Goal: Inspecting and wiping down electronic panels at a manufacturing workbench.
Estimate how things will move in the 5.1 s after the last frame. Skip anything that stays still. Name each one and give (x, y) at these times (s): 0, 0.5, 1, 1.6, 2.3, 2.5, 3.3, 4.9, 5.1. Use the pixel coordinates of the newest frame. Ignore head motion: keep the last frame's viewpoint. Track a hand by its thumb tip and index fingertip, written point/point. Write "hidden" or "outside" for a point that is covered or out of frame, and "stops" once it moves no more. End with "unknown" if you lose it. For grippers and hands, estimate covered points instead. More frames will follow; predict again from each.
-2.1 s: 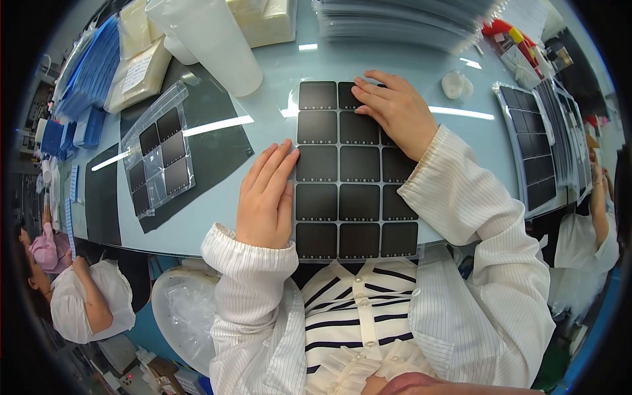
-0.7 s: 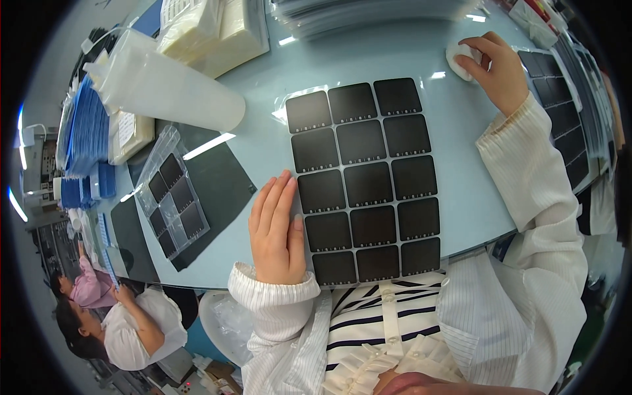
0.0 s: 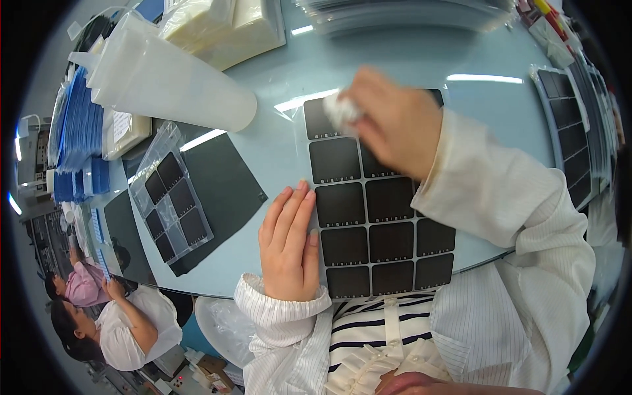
crumpled white wiping cloth: (342, 111) (320, 81) (367, 206) (395, 183) (447, 129) (363, 233) (395, 167) (331, 211) (327, 253)
left hand: (306, 236)/(310, 195) (309, 234)/(312, 194) (305, 234)/(308, 196) (303, 228)/(306, 190) (253, 225)/(256, 204) (253, 232)/(256, 211) (257, 232)/(262, 213) (247, 227)/(242, 204) (246, 229)/(241, 206)
right hand: (355, 136)/(346, 113) (319, 106)/(316, 86) (388, 188)/(381, 170) (410, 200)/(412, 185) (424, 137)/(432, 116) (385, 216)/(382, 199) (384, 177)/(390, 156) (345, 197)/(349, 179) (338, 239)/(335, 224)

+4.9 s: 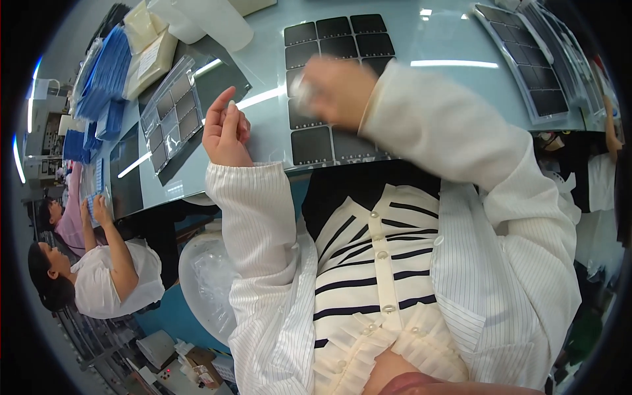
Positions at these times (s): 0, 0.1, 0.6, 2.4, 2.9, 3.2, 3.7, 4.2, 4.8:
crumpled white wiping cloth: (303, 94) (298, 130) (376, 78) (392, 32) (374, 80) (380, 71) (385, 15) (347, 42) (351, 36)
left hand: (234, 103)/(234, 90) (233, 102)/(233, 89) (236, 97)/(236, 85) (245, 109)/(250, 98) (255, 121)/(262, 112) (257, 121)/(264, 113) (260, 121)/(266, 112) (263, 122)/(269, 116) (266, 121)/(272, 113)
right hand: (315, 88)/(319, 74) (309, 120)/(306, 104) (370, 86)/(374, 70) (390, 53)/(385, 41) (402, 79)/(388, 68) (410, 85)/(396, 72) (402, 39)/(388, 29) (376, 46)/(359, 35) (381, 41)/(366, 31)

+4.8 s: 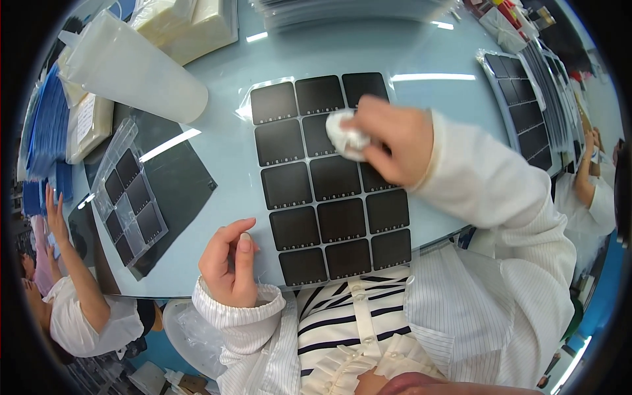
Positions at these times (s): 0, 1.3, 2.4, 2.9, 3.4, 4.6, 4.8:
clear sheet of fifteen black panels: (335, 178) (335, 178) (335, 178) (335, 178) (335, 176) (335, 179) (328, 191)
crumpled white wiping cloth: (347, 134) (303, 69) (422, 62) (421, 67) stops
left hand: (242, 240)/(247, 224) (248, 240)/(252, 226) (240, 229)/(247, 209) (242, 231)/(246, 211) (242, 226)/(247, 208) (257, 224)/(261, 205) (256, 226)/(259, 207)
right hand: (375, 118)/(358, 105) (308, 90)/(300, 73) (432, 67)/(434, 50) (460, 214)/(432, 180) (419, 208)/(403, 183) (418, 232)/(403, 165) (393, 303)/(390, 201)

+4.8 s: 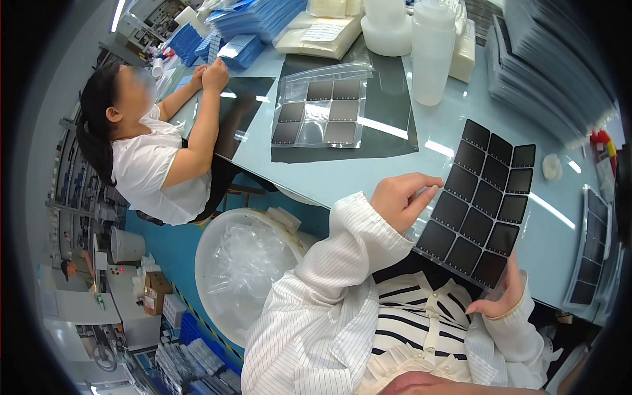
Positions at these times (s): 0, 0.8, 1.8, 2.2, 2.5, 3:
clear sheet of fifteen black panels: (488, 198) (554, 216) (587, 252) (589, 249) (592, 253) (598, 253)
left hand: (431, 192)/(439, 184) (429, 187)/(435, 186) (417, 185)/(424, 183) (416, 184)/(423, 182) (426, 187)/(432, 185) (430, 185)/(435, 183)
right hand: (471, 306)/(506, 234) (588, 281)/(602, 262) (589, 302)/(597, 296) stops

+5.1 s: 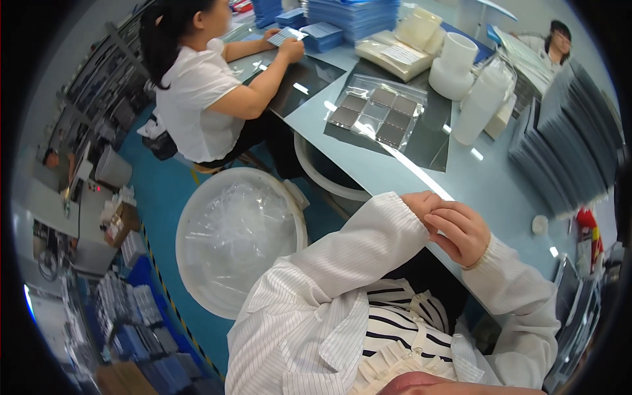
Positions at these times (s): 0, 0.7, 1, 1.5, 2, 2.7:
left hand: (435, 211)/(435, 207) (431, 214)/(431, 208) (429, 203)/(423, 205) (438, 217)/(429, 222) (443, 223)/(441, 226) (445, 222)/(441, 225)
right hand: (432, 237)/(432, 219) (424, 198)/(423, 195) (403, 159)/(402, 165) (402, 174)/(405, 177) (406, 176)/(408, 177) (407, 177)/(409, 177)

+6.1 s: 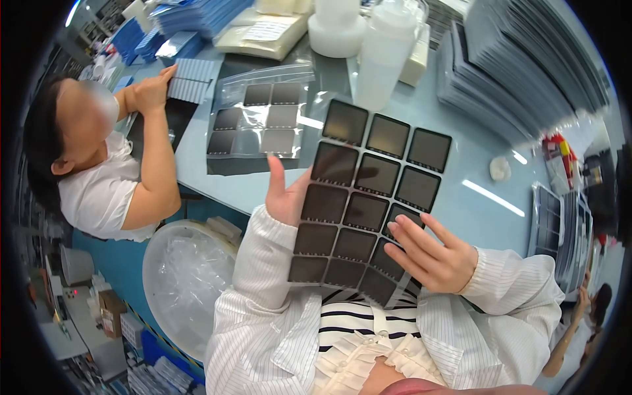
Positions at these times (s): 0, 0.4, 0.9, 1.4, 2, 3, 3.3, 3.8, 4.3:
clear sheet of fifteen black-bordered panels: (365, 211) (374, 222) (400, 245) (399, 245) (399, 253) (396, 257) (396, 257) (391, 262) (393, 262)
left hand: (275, 154)/(348, 155) (342, 195)/(355, 169) (369, 224)/(379, 216) (368, 224)/(375, 218) (351, 188)/(352, 197) (171, 386)/(154, 364) (215, 302)/(205, 286) (363, 188)/(362, 189) (351, 185)/(352, 195)
right hand: (412, 260)/(397, 244) (454, 214)/(458, 187) (458, 231)/(467, 242) (458, 232)/(463, 239) (453, 233)/(453, 242) (451, 221)/(458, 234) (450, 219)/(455, 232) (447, 227)/(452, 237) (446, 227)/(450, 237)

